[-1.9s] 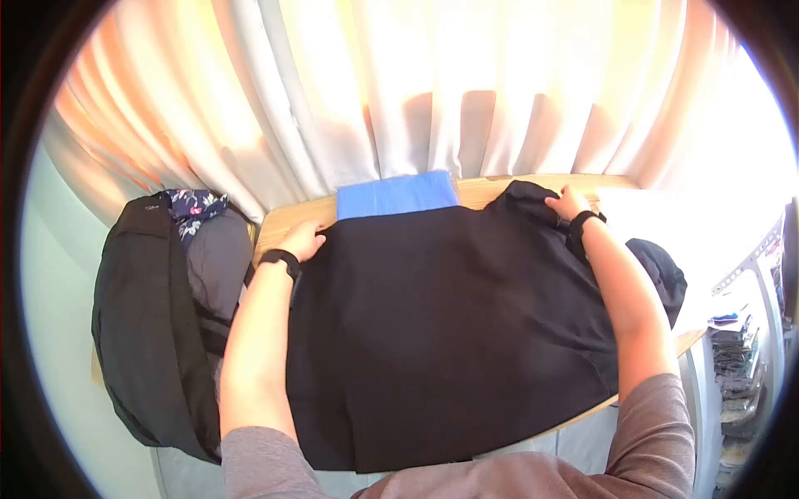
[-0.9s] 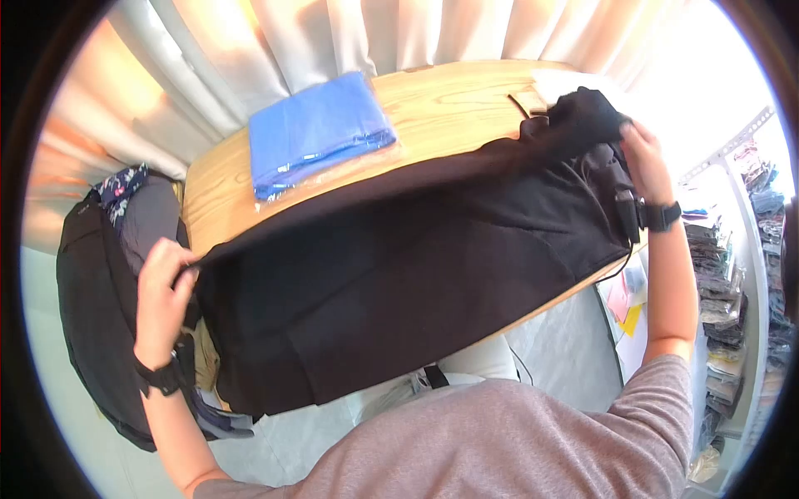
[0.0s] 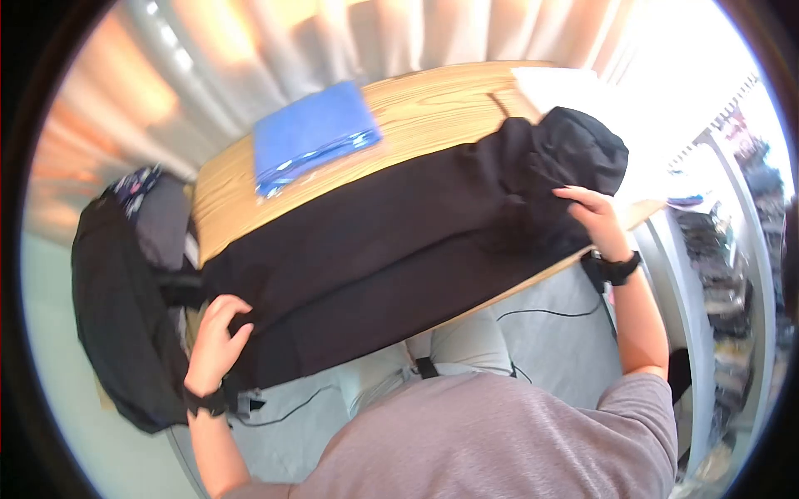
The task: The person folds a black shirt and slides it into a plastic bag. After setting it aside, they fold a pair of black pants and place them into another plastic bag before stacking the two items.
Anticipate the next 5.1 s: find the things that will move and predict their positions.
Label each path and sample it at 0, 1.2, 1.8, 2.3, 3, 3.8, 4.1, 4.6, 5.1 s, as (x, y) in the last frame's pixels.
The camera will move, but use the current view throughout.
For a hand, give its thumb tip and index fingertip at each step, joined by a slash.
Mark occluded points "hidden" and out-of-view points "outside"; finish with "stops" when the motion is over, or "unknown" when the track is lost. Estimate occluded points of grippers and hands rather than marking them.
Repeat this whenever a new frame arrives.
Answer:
black hooded garment: (412, 243) (521, 196) (509, 187) (524, 182) (504, 194) (483, 212) (451, 219) (440, 228) (456, 218)
left hand: (248, 329)/(246, 313) (543, 213)/(558, 198) (512, 291)/(473, 290) (490, 309)/(451, 301) (466, 425)/(475, 402) (205, 283)/(199, 274) (243, 229)/(239, 229) (321, 215)/(314, 201) (461, 227)/(454, 216)
right hand: (572, 211)/(559, 193) (555, 140)/(548, 125) (555, 131)/(552, 118) (562, 128)/(548, 113) (553, 141)/(541, 137) (546, 141)/(540, 135) (546, 141)/(540, 134) (542, 133)/(540, 136) (542, 134)/(540, 136)

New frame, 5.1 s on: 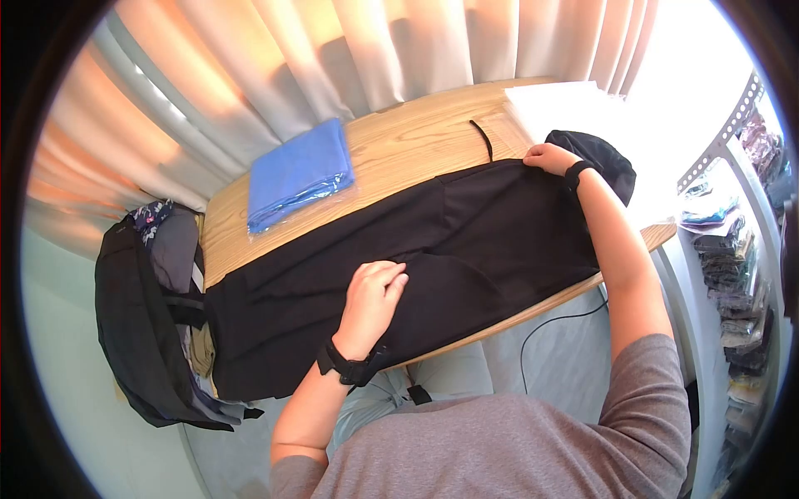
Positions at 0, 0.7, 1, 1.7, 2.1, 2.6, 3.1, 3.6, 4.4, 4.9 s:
black hooded garment: (418, 262) (420, 268) (421, 268) (417, 273) (409, 279) (418, 277) (413, 277) (424, 269) (431, 261) (426, 269)
left hand: (404, 278)/(402, 266) (394, 290)/(394, 285) (394, 309)/(394, 302) (250, 265)/(250, 267) (247, 272)/(248, 284) (239, 260)/(244, 262) (248, 263)/(244, 254) (280, 328)/(267, 298) (266, 330)/(251, 303) unknown
right hand: (525, 162)/(526, 164) (524, 161)/(526, 163) (524, 160)/(526, 163) (524, 161)/(526, 164) (524, 161)/(528, 164) (524, 161)/(526, 164) (524, 161)/(527, 163) (480, 199)/(475, 167) (612, 172)/(626, 171) (584, 132)/(559, 128)

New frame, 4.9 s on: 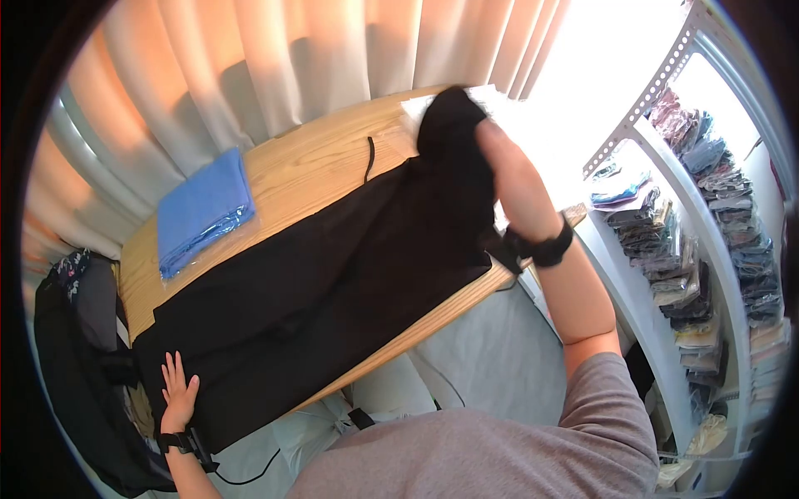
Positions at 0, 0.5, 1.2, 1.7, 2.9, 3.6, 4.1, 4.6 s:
black hooded garment: (337, 287) (307, 298) (275, 310) (275, 310) (275, 310) (293, 312) (291, 324) (294, 323)
right hand: (476, 128)/(451, 128) (467, 225)/(458, 214) (380, 344)/(357, 317) (231, 394)/(199, 361) (216, 397)/(191, 374) (206, 359)/(198, 347) unknown

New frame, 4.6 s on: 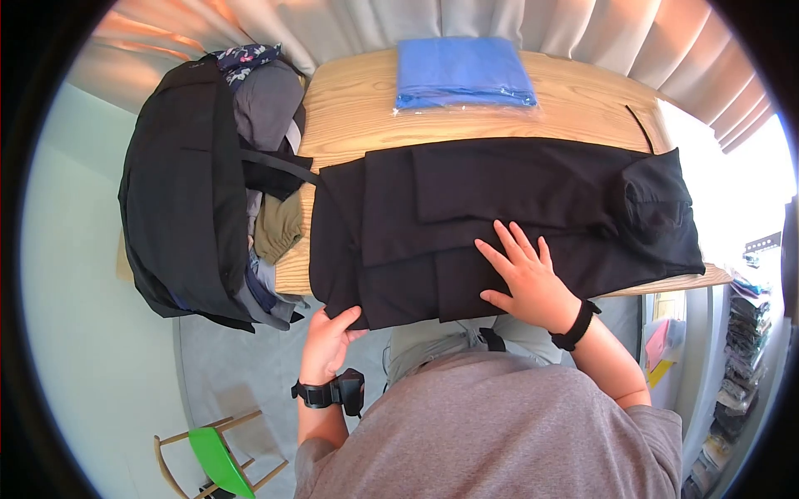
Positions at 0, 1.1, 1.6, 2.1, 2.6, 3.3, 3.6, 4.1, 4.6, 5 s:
black hooded garment: (499, 225) (550, 212) (560, 210) (564, 215) (569, 219) (564, 220) (562, 219) (564, 218) (568, 216) (560, 214)
left hand: (357, 307)/(355, 292) (510, 240)/(510, 234) (468, 185)/(470, 172) (538, 136)/(526, 143) (546, 179)/(538, 176) (537, 299)/(543, 291) (534, 302)/(540, 297) (539, 301)/(547, 296) (536, 305)/(543, 299) (534, 307)/(541, 302)
right hand: (489, 297)/(482, 244) (581, 221)/(541, 213) (592, 217)/(571, 213) (575, 247)/(557, 239) (621, 241)/(596, 228) (582, 175)/(586, 165) (586, 169)/(594, 165) (602, 152)/(599, 142) (589, 261)/(593, 246) (541, 148)/(550, 143)

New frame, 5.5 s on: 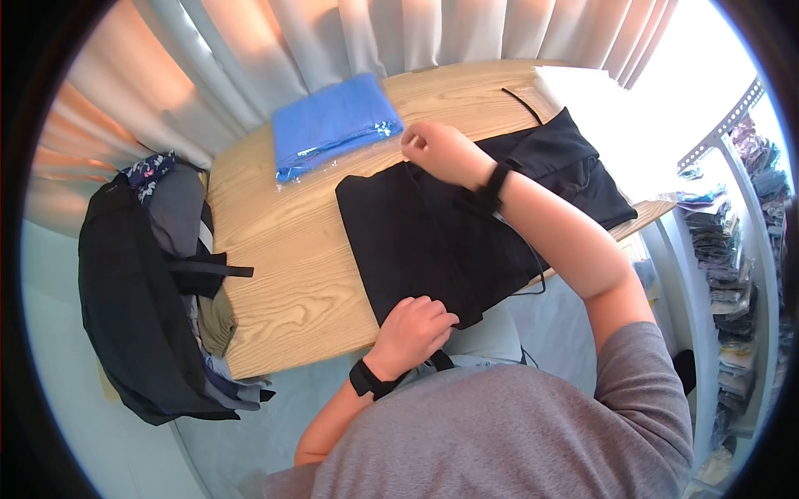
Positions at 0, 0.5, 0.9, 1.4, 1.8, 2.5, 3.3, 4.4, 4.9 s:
black hooded garment: (472, 222) (482, 219) (488, 218) (453, 235) (489, 215) (519, 204) (508, 213) stops
left hand: (447, 329)/(452, 324) (372, 272)/(350, 253) (382, 263)/(376, 247) (317, 293)/(328, 282) (422, 211)/(412, 170) (504, 309)/(495, 259) (448, 284)/(445, 242) (430, 245)/(406, 229) (438, 218)/(445, 209)
right hand: (406, 150)/(408, 143) (470, 284)/(463, 246) (509, 246)/(510, 201) (452, 278)/(450, 229) (441, 290)/(437, 252) (509, 295)/(490, 272) (545, 255)/(544, 205) (504, 309)/(504, 280) (508, 292)/(507, 246)

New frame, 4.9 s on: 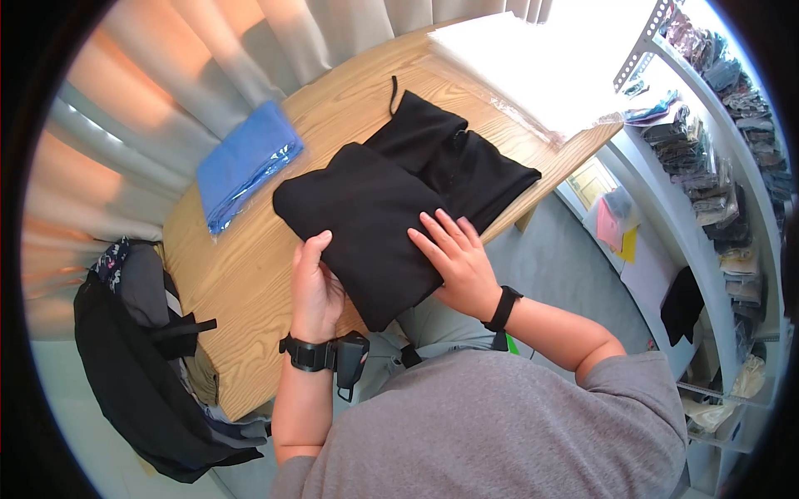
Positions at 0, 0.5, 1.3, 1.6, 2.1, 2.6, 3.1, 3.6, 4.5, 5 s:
black hooded garment: (399, 206) (425, 191) (440, 208) (440, 212) (446, 196) (451, 210) (457, 212) (376, 196) (384, 214) (383, 213)
left hand: (324, 233)/(334, 220) (435, 175)/(427, 134) (374, 182)/(372, 183) (373, 168)/(368, 160) (388, 117)/(389, 111) (406, 170)/(380, 157) (402, 182)/(402, 176) (278, 248)/(291, 240) (371, 294)/(376, 235) unknown
right hand: (435, 277)/(409, 234) (473, 209)/(444, 206) (527, 199)/(500, 198) (519, 212)/(499, 210) (526, 209)/(503, 207) (524, 225)/(507, 216) (533, 228)/(520, 215) (457, 144)/(439, 139) (469, 200)/(456, 185) (555, 110)/(559, 112)

